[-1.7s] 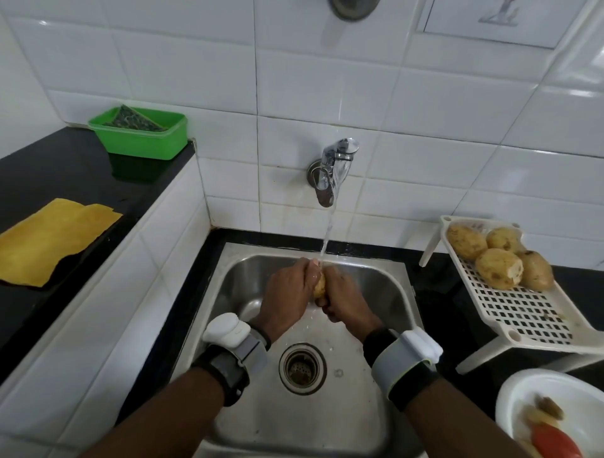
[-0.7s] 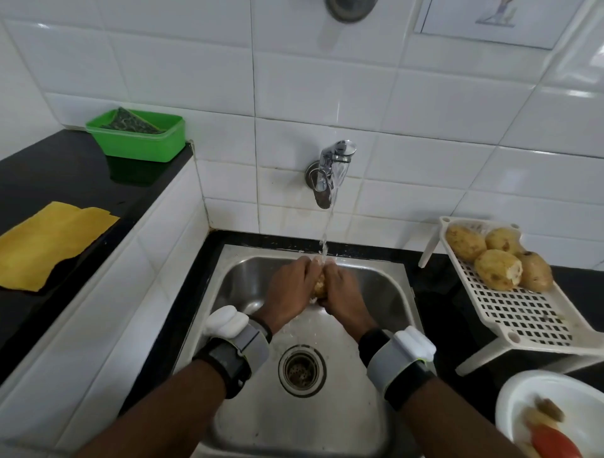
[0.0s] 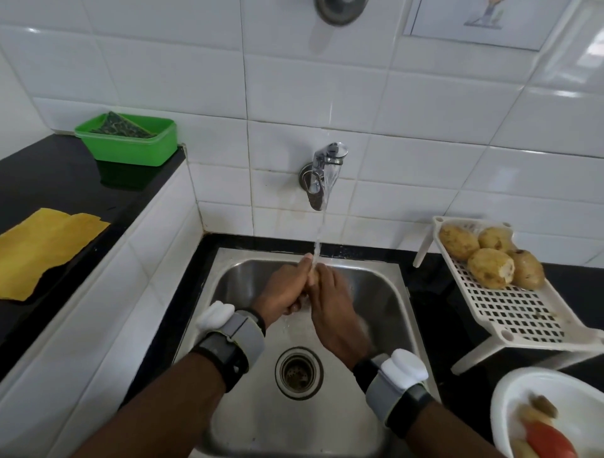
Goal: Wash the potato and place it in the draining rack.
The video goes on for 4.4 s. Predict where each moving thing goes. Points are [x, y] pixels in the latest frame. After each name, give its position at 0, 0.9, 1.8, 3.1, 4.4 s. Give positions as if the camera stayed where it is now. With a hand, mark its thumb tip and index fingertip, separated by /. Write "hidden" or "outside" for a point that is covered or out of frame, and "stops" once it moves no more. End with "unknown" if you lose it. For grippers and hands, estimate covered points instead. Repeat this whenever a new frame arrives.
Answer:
dark-speckled potato: [311, 280] [305, 283] [307, 275] [309, 270] [326, 283]
left hand: [310, 252]/[313, 286] [298, 256]/[309, 285] [296, 256]/[300, 261] [302, 203]/[312, 171] [333, 278]/[326, 263]
right hand: [313, 280]/[307, 269] [306, 271]/[298, 278] [312, 290]/[309, 264] [290, 286]/[311, 251] [305, 306]/[320, 260]

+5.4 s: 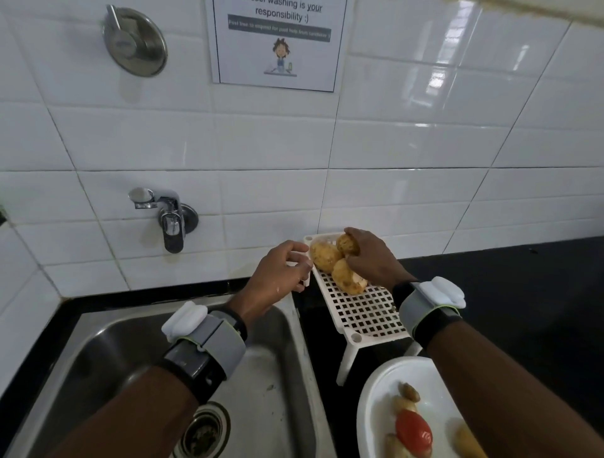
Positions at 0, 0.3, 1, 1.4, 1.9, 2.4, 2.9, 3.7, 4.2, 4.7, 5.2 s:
oval golden potato: [468, 441] [468, 441] [468, 441] outside outside [263, 346] [178, 300] [181, 301] [179, 310] [175, 330] [174, 318]
left hand: [308, 261]/[309, 249] [321, 266]/[322, 252] [461, 401]/[466, 384] [467, 436]/[474, 421] [399, 413]/[407, 396] [228, 325]/[235, 317] [165, 247]/[152, 222] [154, 218]/[157, 223] [153, 225]/[155, 228] [174, 301]/[177, 310] [174, 296]/[181, 298]
right hand: [352, 259]/[347, 230] [358, 258]/[355, 228] [470, 423]/[464, 388] outside/[471, 419] outside/[447, 426] [248, 358]/[257, 331] [156, 299]/[175, 282] [159, 296]/[180, 286] [155, 303]/[178, 292] [151, 356]/[163, 319] [165, 335]/[167, 318]

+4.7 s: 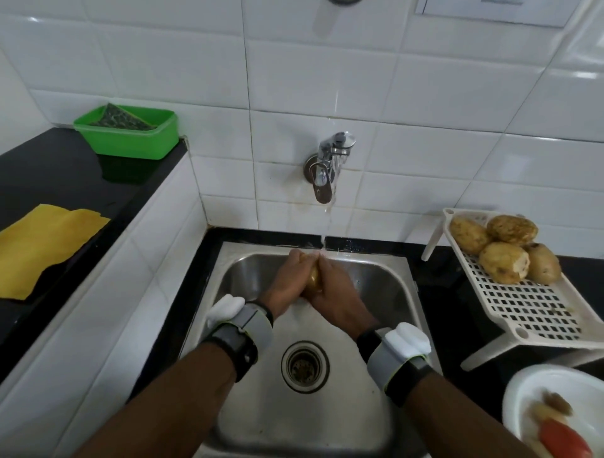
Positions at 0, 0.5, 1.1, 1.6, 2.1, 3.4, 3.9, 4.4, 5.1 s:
oval golden potato: [313, 275] [316, 264] [314, 257] [315, 256] [308, 256] [319, 255] [321, 252] [327, 245] [322, 243]
left hand: [317, 249]/[314, 258] [320, 245]/[323, 247] [314, 227]/[319, 239] [315, 218]/[326, 237] [299, 234]/[326, 245] [317, 235]/[325, 242] [313, 223]/[312, 233] [321, 219]/[329, 251] [307, 209]/[317, 167]
right hand: [296, 293]/[305, 263] [310, 278]/[308, 263] [320, 236]/[308, 244] [324, 227]/[306, 245] [312, 257]/[306, 237] [321, 235]/[308, 238] [326, 234]/[317, 233] [313, 254]/[327, 222] [305, 251]/[319, 233]

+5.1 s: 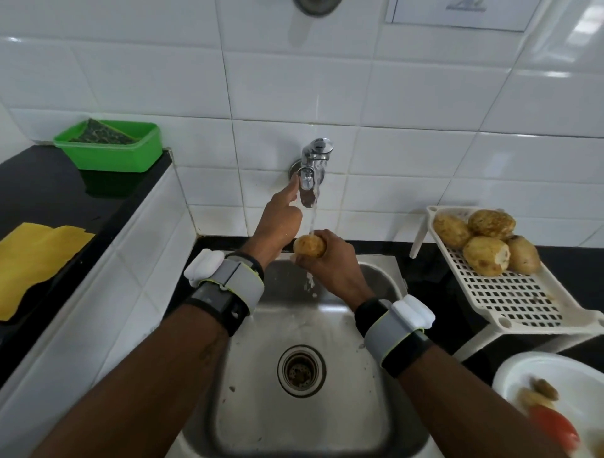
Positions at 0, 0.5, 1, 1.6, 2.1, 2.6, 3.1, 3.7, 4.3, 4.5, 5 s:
oval golden potato: [309, 246] [312, 252] [313, 257] [363, 272] [541, 265] [523, 272] stops
small round potato: outside outside outside outside outside outside outside outside [512, 334] [407, 290] [319, 247]
left hand: [292, 214]/[300, 173] [321, 245]/[309, 225] [325, 253]/[316, 238] [361, 252]/[358, 262] [489, 253]/[490, 250] [500, 261]/[496, 255] [547, 283]/[548, 271] outside [464, 293]/[470, 283] [357, 255]/[357, 242] [312, 178]/[308, 186]
right hand: [293, 255]/[305, 237] [300, 267]/[307, 245] [309, 274]/[310, 249] [350, 288]/[369, 250] [534, 281]/[554, 249] [514, 286]/[539, 256] [568, 305]/[577, 278] outside [514, 355]/[511, 309] [405, 297]/[404, 272] [316, 238]/[315, 236]

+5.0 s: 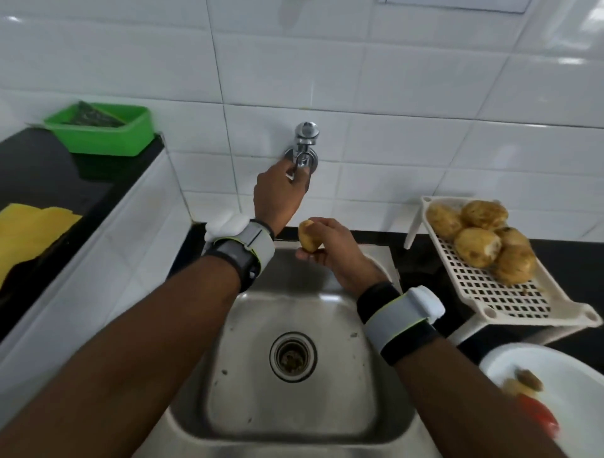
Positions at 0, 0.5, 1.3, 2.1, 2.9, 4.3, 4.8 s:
small round potato: [310, 235] [296, 246] [295, 274] [288, 271] [285, 276] [294, 278] [292, 280]
left hand: [303, 165]/[300, 173] [289, 165]/[287, 182] [294, 262]/[301, 274] [291, 272]/[295, 264] [279, 254]/[297, 270] [289, 264]/[300, 264] [281, 258]/[293, 266]
right hand: [305, 226]/[306, 224] [293, 234]/[292, 237] [301, 260]/[284, 287] [294, 271]/[283, 269] [291, 261]/[276, 277] [306, 259]/[282, 284] [285, 290]/[287, 277]

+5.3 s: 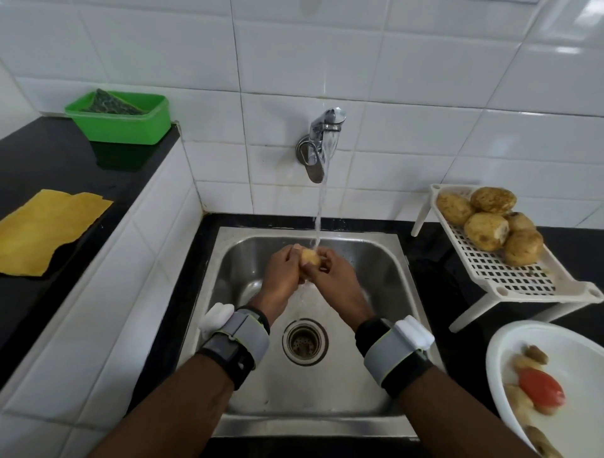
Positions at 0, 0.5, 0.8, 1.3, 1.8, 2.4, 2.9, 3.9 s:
small round potato: [310, 259] [309, 251] [314, 253] [311, 248] [317, 247] [353, 263] [482, 235] [478, 247]
left hand: [296, 246]/[308, 254] [296, 192]/[297, 165] [293, 191]/[305, 151] [309, 201]/[310, 168] [320, 243]/[314, 236] [359, 251]/[350, 252] [478, 236]/[469, 228] [540, 267]/[545, 252]
right hand: [302, 263]/[307, 250] [303, 259]/[314, 235] [306, 261]/[315, 237] [306, 257]/[315, 230] [316, 262]/[311, 234] [344, 280]/[350, 244] [483, 252]/[485, 220] [538, 278]/[540, 259]

